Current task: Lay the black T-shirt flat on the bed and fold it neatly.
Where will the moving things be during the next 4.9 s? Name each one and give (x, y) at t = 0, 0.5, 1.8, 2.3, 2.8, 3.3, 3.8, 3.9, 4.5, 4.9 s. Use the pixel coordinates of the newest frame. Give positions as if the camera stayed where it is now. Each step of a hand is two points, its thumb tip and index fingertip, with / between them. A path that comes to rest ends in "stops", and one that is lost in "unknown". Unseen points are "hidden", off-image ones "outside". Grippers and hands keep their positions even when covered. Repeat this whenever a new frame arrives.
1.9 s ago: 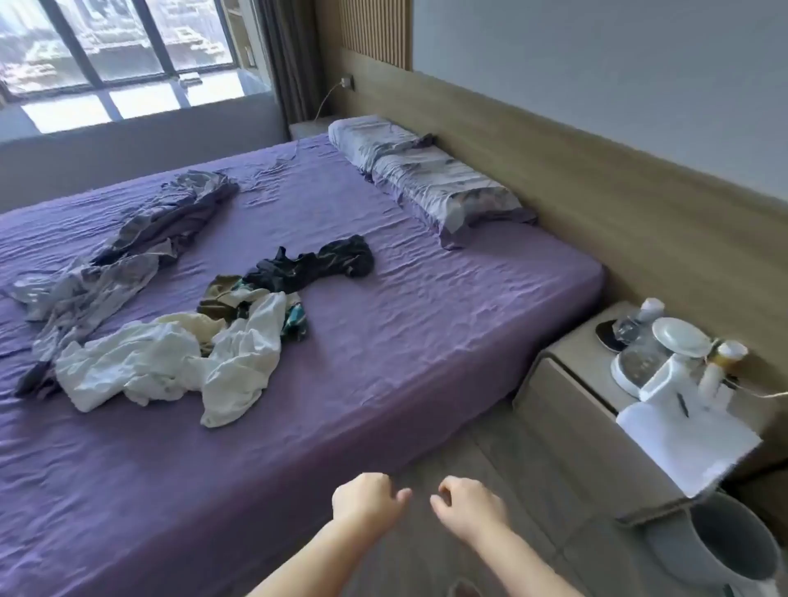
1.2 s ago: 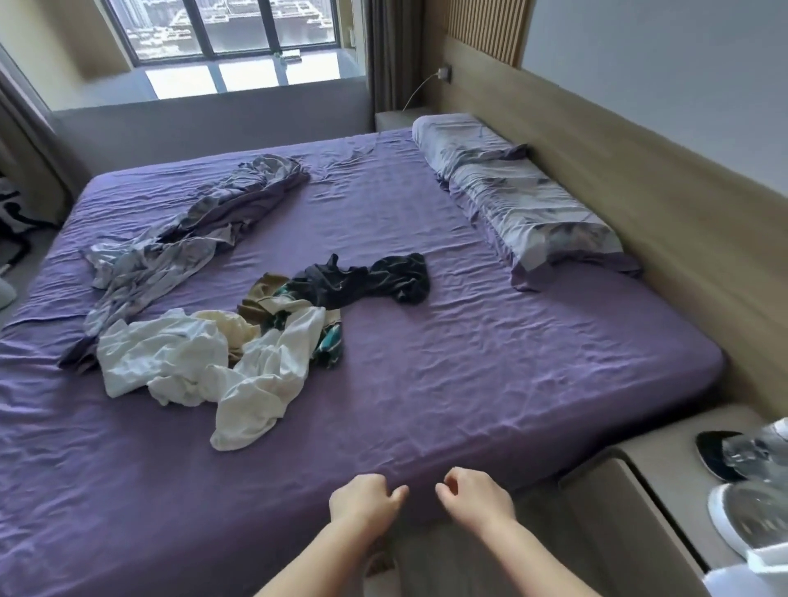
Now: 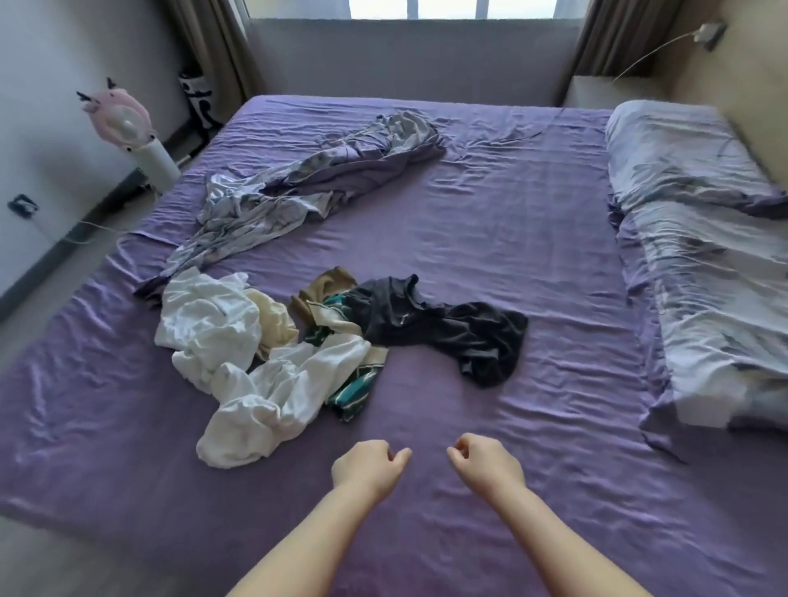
black T-shirt: (431, 325) (431, 325) (419, 333) (443, 317) (481, 309) (486, 343) (470, 412) (458, 432) (464, 553) outside
left hand: (407, 446)/(388, 466) (416, 378)/(398, 394) (389, 286)/(386, 283) (415, 279)/(405, 272) (458, 252)/(457, 250) (388, 290)/(390, 291) (416, 350)/(355, 334) (401, 392)/(389, 359) (397, 435)/(373, 427) (402, 592)/(344, 574)
right hand: (450, 443)/(455, 449) (435, 386)/(441, 394) (396, 280)/(385, 268) (422, 267)/(420, 267) (492, 220)/(499, 209) (564, 198)/(560, 194) (633, 359)/(637, 369) (652, 403)/(648, 409) outside/(762, 570) outside

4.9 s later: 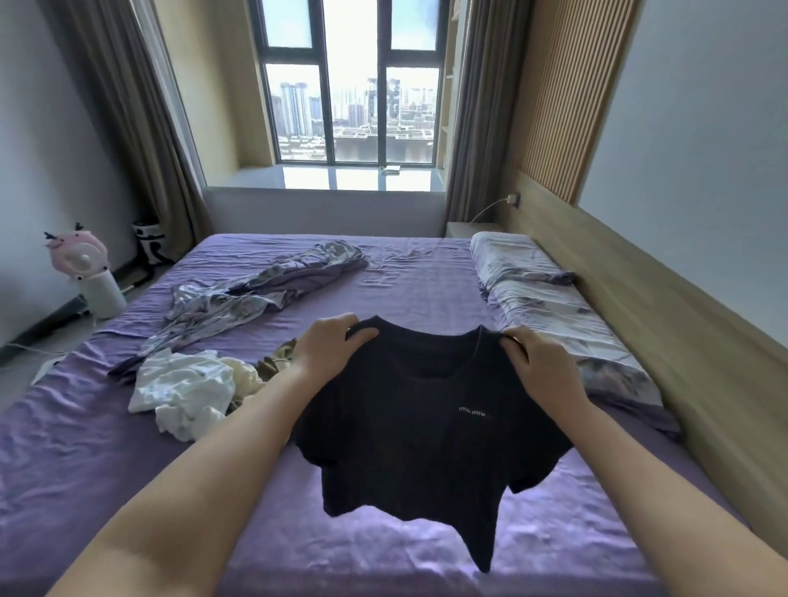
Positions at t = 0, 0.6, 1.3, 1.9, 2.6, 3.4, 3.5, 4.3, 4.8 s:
black T-shirt: (416, 437) (405, 460) (401, 451) (406, 456) (411, 472) (399, 469) (397, 470) (391, 467) (400, 463)
left hand: (374, 326)/(351, 340) (357, 358)/(338, 365) (371, 362)/(367, 366) (376, 382)/(378, 369) (434, 407)/(431, 387) (462, 429)/(455, 395) (462, 430)/(456, 395) (468, 425)/(459, 394) (455, 394)/(459, 399)
right hand: (504, 339)/(502, 334) (480, 362)/(479, 354) (444, 366)/(447, 365) (434, 382)/(439, 373) (465, 390)/(470, 382) (463, 411)/(475, 402) (469, 408)/(479, 400) (471, 408)/(487, 408) (467, 417)/(480, 406)

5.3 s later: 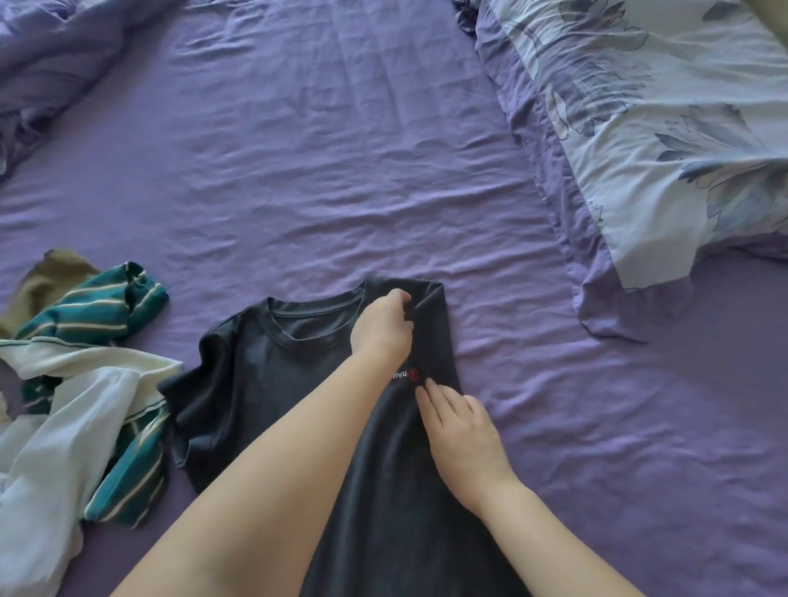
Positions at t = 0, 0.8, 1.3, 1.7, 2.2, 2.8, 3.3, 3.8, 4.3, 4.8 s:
black T-shirt: (351, 455) (359, 453) (355, 442) (358, 441) (368, 445) (367, 467) (367, 467) (367, 467) (360, 485) (350, 468)
left hand: (405, 318)/(406, 292) (214, 378)/(188, 326) (154, 355)/(153, 356) (183, 354)/(169, 355) (255, 395)/(251, 355) (283, 377)/(249, 339) (315, 427)/(296, 379) outside outside outside
right hand: (444, 426)/(425, 396) (340, 447)/(320, 404) (226, 389)/(214, 345) (225, 404)/(225, 358) (327, 403)/(321, 367) (357, 368)/(385, 327) (354, 436)/(365, 387) outside outside outside

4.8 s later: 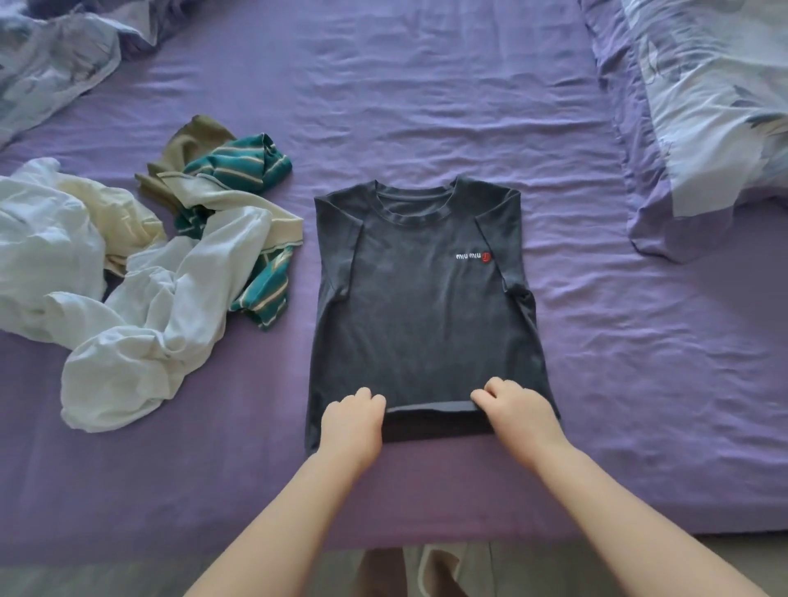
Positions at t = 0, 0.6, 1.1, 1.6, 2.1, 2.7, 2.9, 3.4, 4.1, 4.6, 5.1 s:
black T-shirt: (425, 318) (419, 297) (424, 258) (427, 244) (419, 240) (419, 240) (419, 241) (398, 230) (384, 245) (359, 250) (358, 244)
left hand: (358, 419)/(372, 412) (341, 300)/(362, 295) (341, 193)/(355, 184) (343, 192)/(355, 178) (432, 222)/(426, 197) (478, 303)/(477, 270) (452, 287)/(461, 257) (391, 224)/(396, 227) (417, 275)/(402, 270) (317, 282)/(311, 283) (336, 268)/(301, 236)
right hand: (512, 423)/(488, 404) (514, 312)/(495, 298) (501, 188)/(494, 185) (500, 201)/(494, 191) (437, 214)/(444, 180) (498, 254)/(506, 223) (497, 265)/(507, 227) (413, 268)/(396, 231) (423, 193)/(395, 193) (326, 188)/(317, 191) (386, 249)/(399, 209)

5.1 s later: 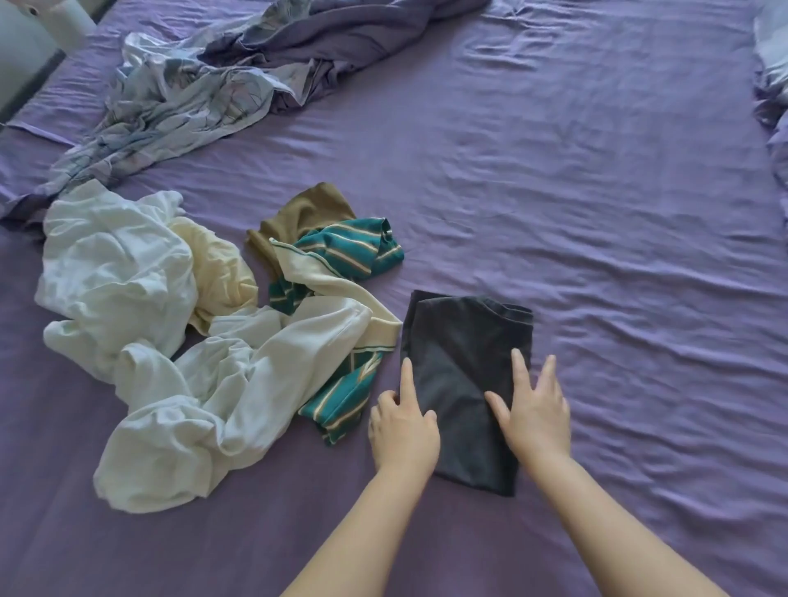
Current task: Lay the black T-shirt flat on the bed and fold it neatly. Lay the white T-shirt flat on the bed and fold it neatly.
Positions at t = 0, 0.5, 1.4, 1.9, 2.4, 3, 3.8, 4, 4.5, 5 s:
black T-shirt: (465, 388) (475, 391) (730, 367) (765, 354) (730, 356) stops
white scoop-neck T-shirt: (228, 400) (228, 400) (228, 400) (228, 400) (228, 400) (228, 400) (265, 387) (260, 382) (202, 329) (281, 62)
left hand: (429, 404)/(400, 355) (452, 405)/(440, 342) (668, 372)/(637, 295) (686, 346)/(665, 278) (685, 372)/(673, 321) (576, 424)/(570, 386) (220, 428)/(233, 371) (181, 382)/(192, 381) (37, 124)/(55, 128) unknown
right hand: (491, 391)/(517, 349) (513, 402)/(517, 350) (732, 385)/(729, 374) (761, 355)/(766, 346) (710, 366)/(727, 341) (616, 421)/(634, 388) (284, 438)/(286, 406) (262, 429)/(259, 398) (102, 278)/(134, 232) unknown

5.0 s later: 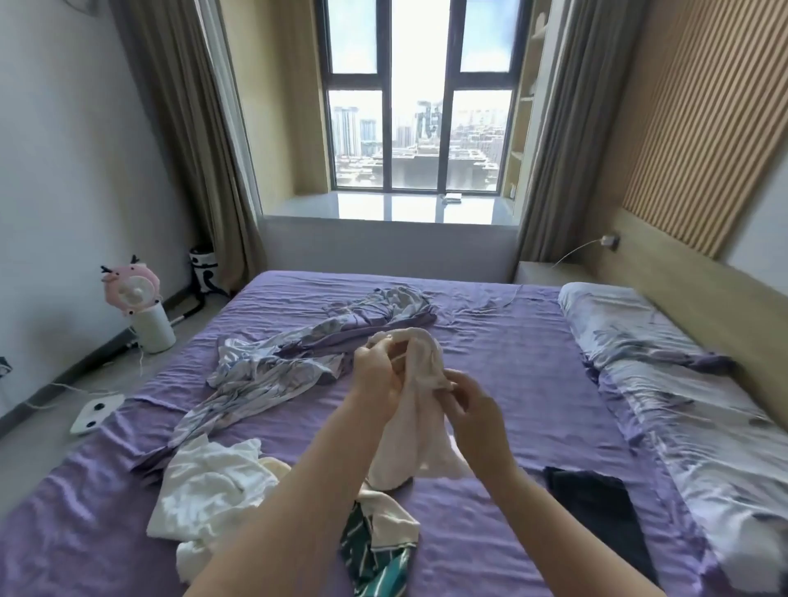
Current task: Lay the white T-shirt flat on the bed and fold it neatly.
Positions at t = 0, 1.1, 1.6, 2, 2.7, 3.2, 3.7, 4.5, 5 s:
white scoop-neck T-shirt: (416, 418) (497, 418) (494, 441) (509, 424) (515, 426) (536, 448) (551, 501) (514, 587) outside
left hand: (396, 344)/(411, 341) (513, 288)/(526, 305) (545, 396)/(497, 369) (533, 311)/(553, 308) (526, 314)/(526, 324) (459, 445)/(447, 449) (516, 446)/(511, 421) (426, 455)/(414, 473) outside
right hand: (437, 392)/(432, 375) (571, 351)/(567, 311) (516, 313)/(507, 297) (545, 304)/(527, 292) (536, 313)/(545, 331) (625, 300)/(620, 312) (677, 377)/(687, 396) (754, 475)/(729, 467) outside

